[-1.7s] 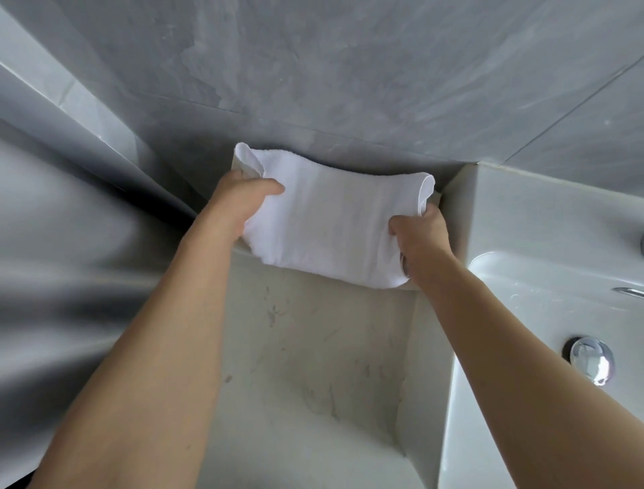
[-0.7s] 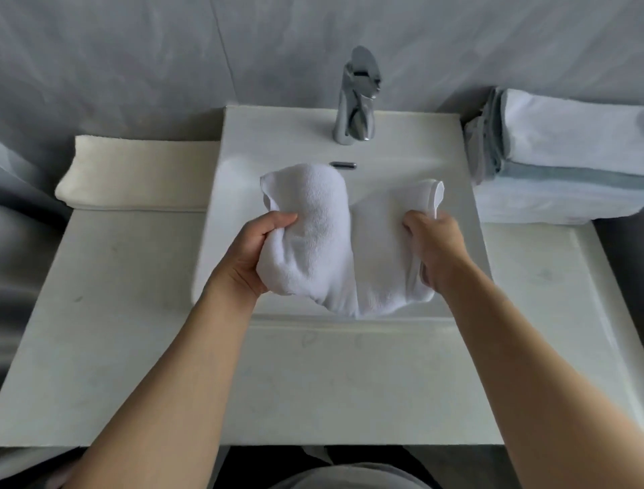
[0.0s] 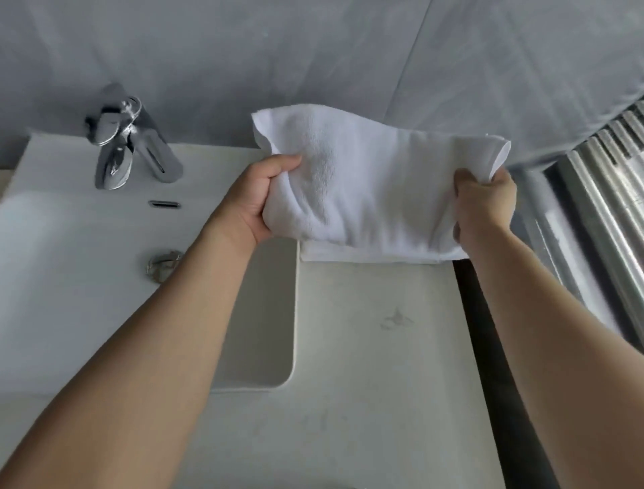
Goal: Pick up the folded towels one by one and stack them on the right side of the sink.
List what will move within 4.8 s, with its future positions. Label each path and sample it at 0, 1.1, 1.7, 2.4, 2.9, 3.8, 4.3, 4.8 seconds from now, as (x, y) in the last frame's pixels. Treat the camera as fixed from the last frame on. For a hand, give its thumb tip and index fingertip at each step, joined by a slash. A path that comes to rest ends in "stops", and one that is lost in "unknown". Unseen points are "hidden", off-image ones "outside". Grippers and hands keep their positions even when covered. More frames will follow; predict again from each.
white folded towel: (377, 187) (409, 175) (421, 176) stops
left hand: (302, 162)/(317, 159) (344, 135)/(344, 150) (361, 159)/(358, 131) (275, 219)/(262, 197) (78, 274)/(79, 248) outside outside outside
right hand: (464, 171)/(466, 170) (466, 160)/(498, 124) (463, 174)/(477, 156) (368, 232)/(376, 208) (165, 292)/(181, 259) outside unknown

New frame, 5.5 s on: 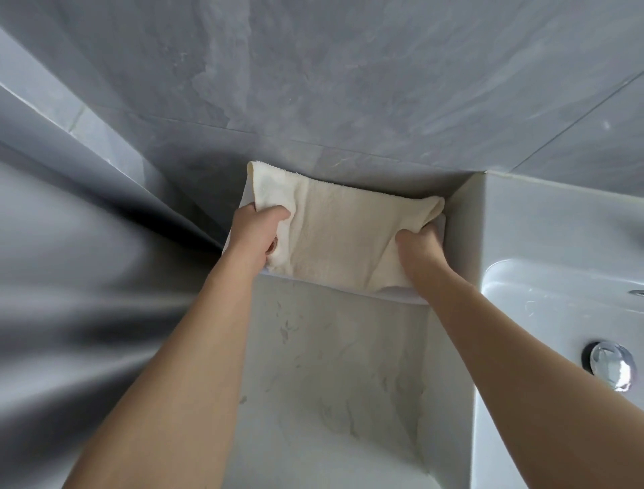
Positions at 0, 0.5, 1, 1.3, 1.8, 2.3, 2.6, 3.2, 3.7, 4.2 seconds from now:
cream folded towel: (342, 234) (401, 315) outside outside outside outside outside outside outside outside
left hand: (287, 210)/(283, 213) (318, 304)/(345, 280) outside outside outside outside outside outside outside outside
right hand: (404, 234)/(408, 219) (460, 311)/(450, 291) outside outside outside outside outside outside outside outside

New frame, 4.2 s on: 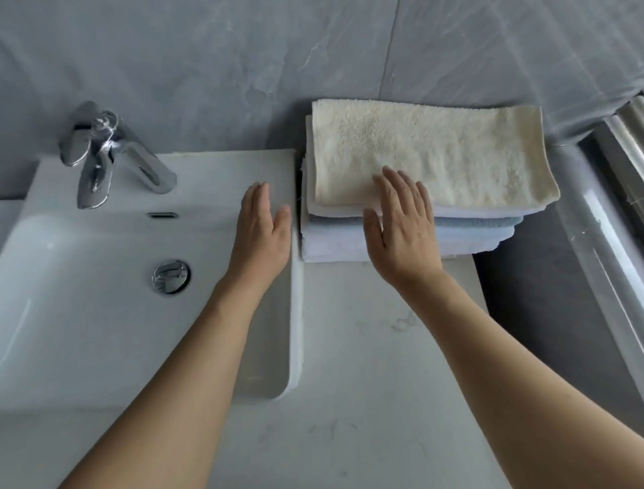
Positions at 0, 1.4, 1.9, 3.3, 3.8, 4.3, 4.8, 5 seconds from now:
white folded towel: (6, 230) (6, 230) (64, 236) (147, 317) (283, 226) (423, 128) (422, 155) (426, 159)
left hand: (281, 204)/(260, 181) outside outside outside/(0, 303) (113, 212)/(189, 189) (341, 86)/(376, 67) (317, 132)/(314, 154) (323, 136)/(316, 156)
right hand: (374, 208)/(382, 176) outside (32, 229)/(44, 239) (116, 339)/(107, 303) (321, 244)/(318, 200) (554, 120)/(567, 87) (554, 169)/(562, 146) (557, 173)/(574, 153)

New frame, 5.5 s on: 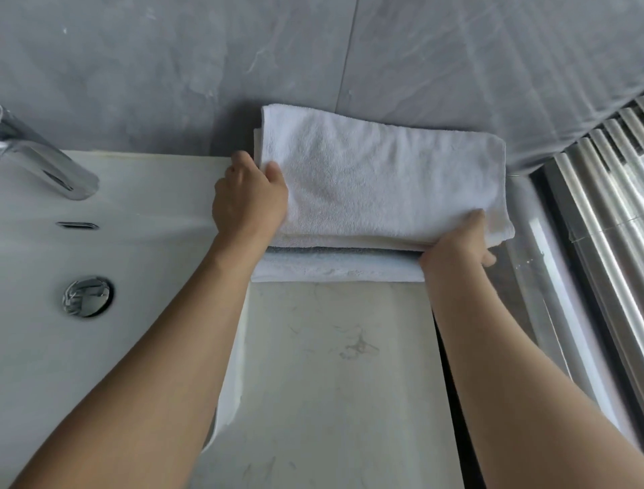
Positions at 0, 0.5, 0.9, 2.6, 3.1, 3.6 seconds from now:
left hand: (265, 159)/(251, 168) (307, 105)/(280, 130) (288, 129)/(285, 148) unknown
right hand: (478, 207)/(484, 243) (409, 195)/(394, 252) (389, 195)/(394, 266) unknown

